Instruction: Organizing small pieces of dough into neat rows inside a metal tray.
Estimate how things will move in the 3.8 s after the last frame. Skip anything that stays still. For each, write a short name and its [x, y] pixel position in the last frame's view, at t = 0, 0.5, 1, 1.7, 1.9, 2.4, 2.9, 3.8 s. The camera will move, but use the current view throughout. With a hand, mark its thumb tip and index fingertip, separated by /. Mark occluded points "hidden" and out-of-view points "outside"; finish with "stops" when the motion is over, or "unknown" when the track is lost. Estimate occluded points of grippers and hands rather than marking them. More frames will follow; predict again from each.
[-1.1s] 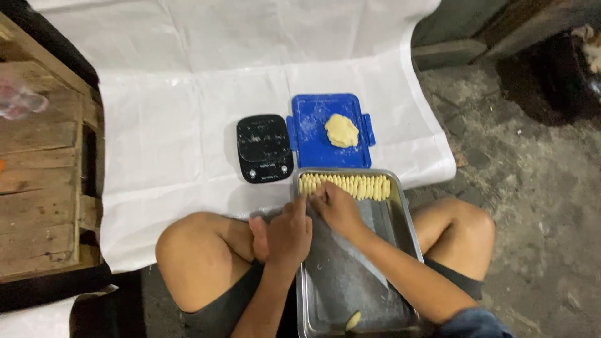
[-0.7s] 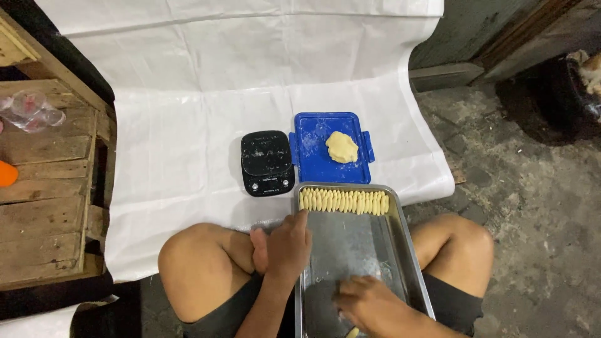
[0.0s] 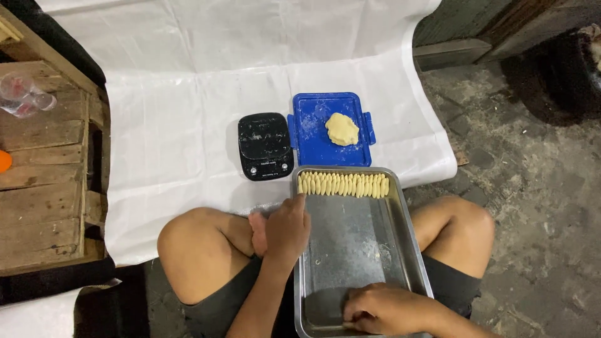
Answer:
rectangular metal tray: [359, 251] [360, 250] [357, 249] [357, 250] [357, 250] [357, 250] [357, 253] [232, 158]
left hand: [303, 213]/[301, 196] [302, 213]/[297, 187] [299, 212]/[294, 193] [298, 212]/[296, 193] [299, 212]/[297, 193] [301, 211]/[297, 193] [298, 214]/[297, 195] [186, 230]/[185, 206]
right hand: [359, 326]/[351, 327] [351, 320]/[342, 324] [309, 194]/[312, 193] [307, 197]/[310, 195] [308, 196]/[309, 194] [339, 195]/[345, 187] [399, 261]/[396, 250] [300, 182]/[301, 159]

